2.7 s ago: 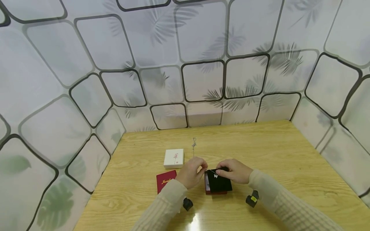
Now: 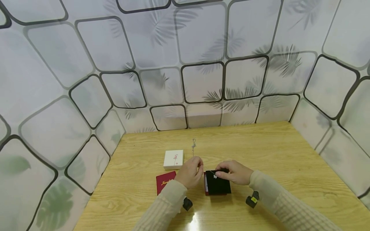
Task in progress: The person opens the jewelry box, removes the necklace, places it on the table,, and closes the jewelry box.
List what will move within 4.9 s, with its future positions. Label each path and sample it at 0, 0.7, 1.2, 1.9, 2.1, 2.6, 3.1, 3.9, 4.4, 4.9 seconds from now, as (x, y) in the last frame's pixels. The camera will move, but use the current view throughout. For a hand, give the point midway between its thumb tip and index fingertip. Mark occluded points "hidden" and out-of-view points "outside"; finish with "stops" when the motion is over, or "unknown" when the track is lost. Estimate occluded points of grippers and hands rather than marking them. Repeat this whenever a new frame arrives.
black velvet insert pad: (219, 183) (218, 183) (218, 178) (216, 175) (216, 176) (214, 174) (212, 172) (210, 172) (210, 174) (209, 175)
thin necklace with butterfly pendant: (213, 175) (214, 174) (215, 170) (213, 168) (213, 167) (215, 168) (215, 166) (218, 166) (221, 169) (224, 170)
left hand: (202, 166) (201, 166) (205, 167) (213, 171) (212, 171) (211, 168) (208, 168) (205, 169) stops
right hand: (215, 174) (216, 173) (216, 169) (214, 166) (214, 167) (217, 166) (221, 166) (227, 161) (229, 156) (234, 152)

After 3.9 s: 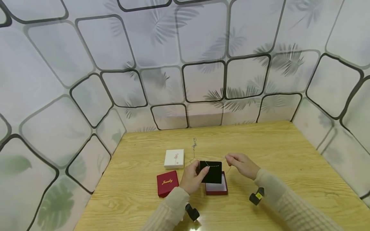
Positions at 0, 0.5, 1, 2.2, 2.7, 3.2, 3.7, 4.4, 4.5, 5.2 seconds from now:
black velvet insert pad: (211, 172) (211, 173) (210, 175) (206, 176) (210, 178) (212, 179) stops
thin necklace with butterfly pendant: (219, 166) (222, 169) (225, 169) (233, 161) (234, 156) (235, 153) (254, 143) (242, 157) (244, 157) (243, 154)
left hand: (206, 169) (207, 170) (206, 170) (203, 171) (206, 169) (210, 169) (211, 171) (214, 177) (214, 176) (213, 180)
right hand: (228, 161) (230, 156) (235, 152) (251, 143) (248, 139) (245, 131) (252, 127) (247, 135) (248, 134) (248, 130)

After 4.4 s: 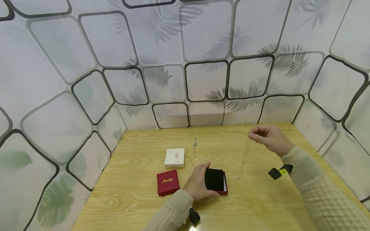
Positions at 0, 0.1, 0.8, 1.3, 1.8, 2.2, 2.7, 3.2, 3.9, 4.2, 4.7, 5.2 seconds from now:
right hand: (250, 135) (250, 135) (250, 131) (247, 129) (242, 130) (241, 131) (240, 131) (239, 136) (238, 137) (237, 141) (230, 153) (225, 173)

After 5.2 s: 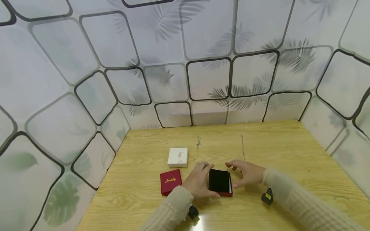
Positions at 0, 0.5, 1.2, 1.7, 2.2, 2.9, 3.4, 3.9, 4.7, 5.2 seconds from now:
red jewelry box base: (227, 193) (226, 194) (225, 195) (225, 195) (224, 195) (223, 194) (220, 194) (220, 192) (222, 189) (223, 189)
left hand: (217, 179) (217, 179) (217, 183) (218, 183) (217, 183) (216, 180) (214, 177) (206, 171) (175, 177) (170, 182)
right hand: (228, 173) (226, 182) (224, 182) (223, 183) (222, 184) (223, 183) (223, 182) (224, 181) (227, 176) (228, 177)

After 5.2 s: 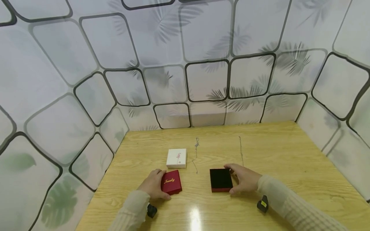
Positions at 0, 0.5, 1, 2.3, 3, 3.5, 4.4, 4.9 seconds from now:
red jewelry box lid: (171, 182) (172, 183) (187, 180) (209, 177) (214, 179) stops
left hand: (169, 183) (171, 184) (185, 181) (207, 178) (212, 179) (213, 180) (212, 181) (206, 182)

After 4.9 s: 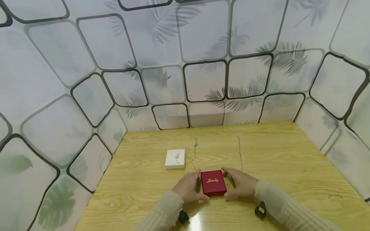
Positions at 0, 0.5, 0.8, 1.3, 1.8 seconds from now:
red jewelry box lid: (213, 182) (215, 178) (216, 171) (218, 162) (220, 158)
red jewelry box base: (215, 194) (216, 191) (217, 183) (219, 173) (220, 169)
left hand: (204, 183) (206, 179) (209, 171) (210, 163) (213, 160)
right hand: (222, 180) (222, 177) (224, 170) (226, 161) (227, 157)

